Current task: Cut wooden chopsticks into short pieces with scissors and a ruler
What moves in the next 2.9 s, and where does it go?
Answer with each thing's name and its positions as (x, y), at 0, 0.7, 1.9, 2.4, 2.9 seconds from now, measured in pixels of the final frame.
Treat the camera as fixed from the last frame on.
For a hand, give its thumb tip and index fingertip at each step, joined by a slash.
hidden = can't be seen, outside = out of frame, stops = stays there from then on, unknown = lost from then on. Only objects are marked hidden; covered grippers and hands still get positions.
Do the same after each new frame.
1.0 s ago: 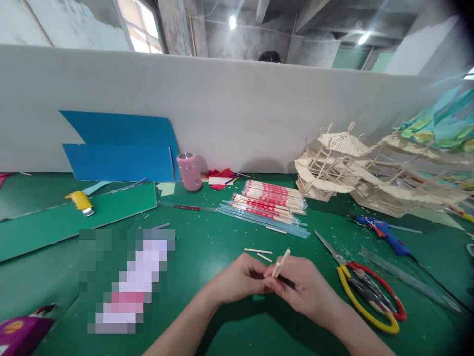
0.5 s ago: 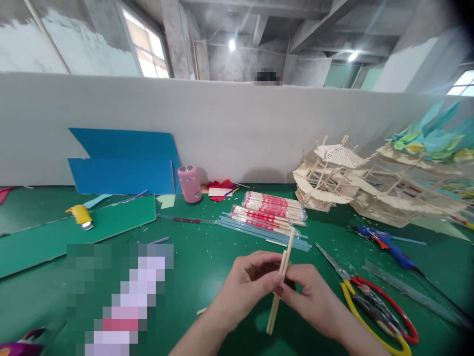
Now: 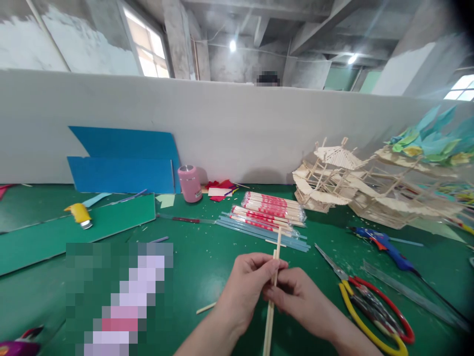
scissors with red and yellow handles: (361, 299) (361, 299) hidden hidden (300, 304)
pair of bare wooden chopsticks: (273, 292) (265, 295) (252, 267) (238, 261) (237, 265)
left hand: (283, 260)/(288, 268) (279, 258)/(282, 266) (271, 256)/(274, 274) (255, 255)/(262, 244) (257, 261)/(263, 246)
right hand: (263, 290)/(278, 308) (272, 249)/(279, 260) unknown

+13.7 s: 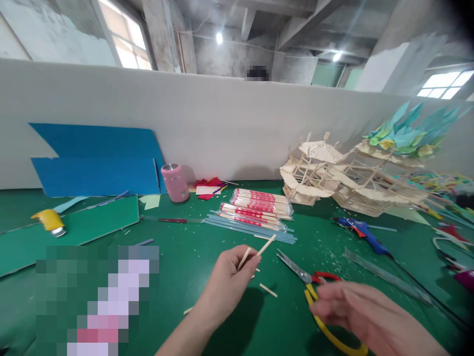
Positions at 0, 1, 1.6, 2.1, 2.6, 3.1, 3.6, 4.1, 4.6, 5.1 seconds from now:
scissors with red and yellow handles: (317, 288) (317, 288) (317, 288) (317, 288) (317, 288) (317, 288) (317, 288) (317, 288) (323, 297) (305, 288)
pair of bare wooden chopsticks: (241, 267) (224, 286) (225, 285) (223, 285) (224, 284) (228, 287) (234, 278) (234, 274) (235, 282) (242, 272)
left hand: (262, 256)/(261, 271) (251, 272)/(255, 281) (252, 269)/(254, 282) (253, 269)/(252, 283) (249, 267)/(251, 277) (256, 290)/(259, 306) (259, 261)/(260, 281) (256, 249)/(259, 264) (254, 244)/(257, 256) (260, 249)/(267, 263)

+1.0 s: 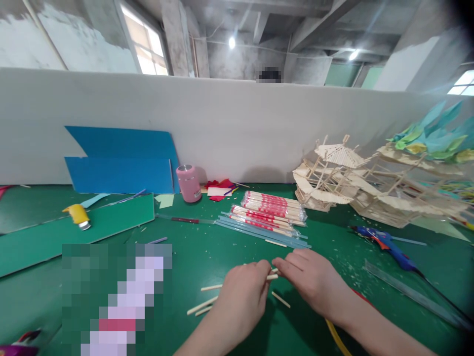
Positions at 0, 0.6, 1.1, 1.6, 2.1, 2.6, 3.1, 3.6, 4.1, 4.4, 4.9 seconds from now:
scissors with red and yellow handles: (342, 314) (342, 314) (342, 314) (342, 314) (342, 314) (342, 314) (342, 314) (347, 313) (341, 308) (330, 313) (331, 314)
pair of bare wooden chopsticks: (237, 290) (238, 289) (236, 289) (236, 288) (241, 292) (249, 283) (248, 278) (250, 287) (257, 278) (251, 280) (250, 286)
left hand: (265, 277)/(268, 288) (266, 275)/(267, 288) (266, 275)/(266, 289) (262, 272)/(263, 282) (270, 297)/(273, 314) (274, 267)/(275, 288) (271, 254)/(273, 270) (269, 249)/(272, 262) (276, 255)/(282, 270) (278, 262)/(283, 273) (280, 269)/(284, 286)
right hand: (284, 273)/(275, 267) (279, 275)/(274, 270) (279, 276)/(272, 271) (276, 272)/(270, 271) (284, 296)/(291, 313) (310, 270)/(303, 289) (321, 285)/(313, 274) (350, 303)/(345, 298) (332, 335)/(312, 293) (325, 346)/(312, 284) (323, 354)/(313, 284)

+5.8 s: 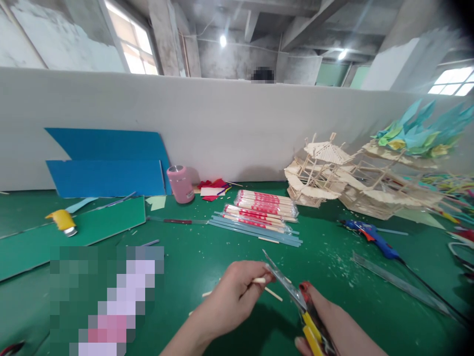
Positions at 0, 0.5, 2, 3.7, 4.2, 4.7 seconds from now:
scissors with red and yellow handles: (308, 316) (322, 289) (335, 303) stops
pair of bare wooden chopsticks: (237, 288) (242, 289) (230, 259) (236, 292) (233, 290) (232, 292)
left hand: (269, 274)/(273, 298) (273, 270)/(279, 289) (244, 245)/(247, 253) (244, 296)/(246, 288) (244, 294)/(246, 282) (245, 292)/(245, 281)
right hand: (294, 341)/(296, 310) (315, 299)/(316, 289) (260, 257)/(259, 262) unknown

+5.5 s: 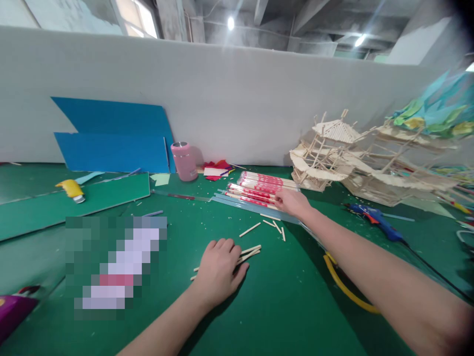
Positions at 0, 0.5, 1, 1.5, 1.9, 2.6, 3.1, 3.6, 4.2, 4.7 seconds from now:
scissors with red and yellow handles: (337, 269) (337, 269) (337, 269) (338, 259) (340, 240) (343, 236) stops
pair of bare wooden chopsticks: (228, 260) (230, 263) (228, 259) (233, 256) (234, 256) (238, 254) (237, 255) (240, 250) (244, 244) (266, 219)
left hand: (246, 261)/(240, 261) (243, 257)/(240, 263) (239, 252)/(240, 259) (243, 251)/(244, 259) (243, 250)/(244, 258) (247, 249)/(250, 255) (247, 250)/(249, 255) unknown
right hand: (276, 200)/(276, 197) (288, 196)/(290, 197) (285, 207)/(280, 204) (343, 275)/(338, 254) (340, 247)/(342, 237) unknown

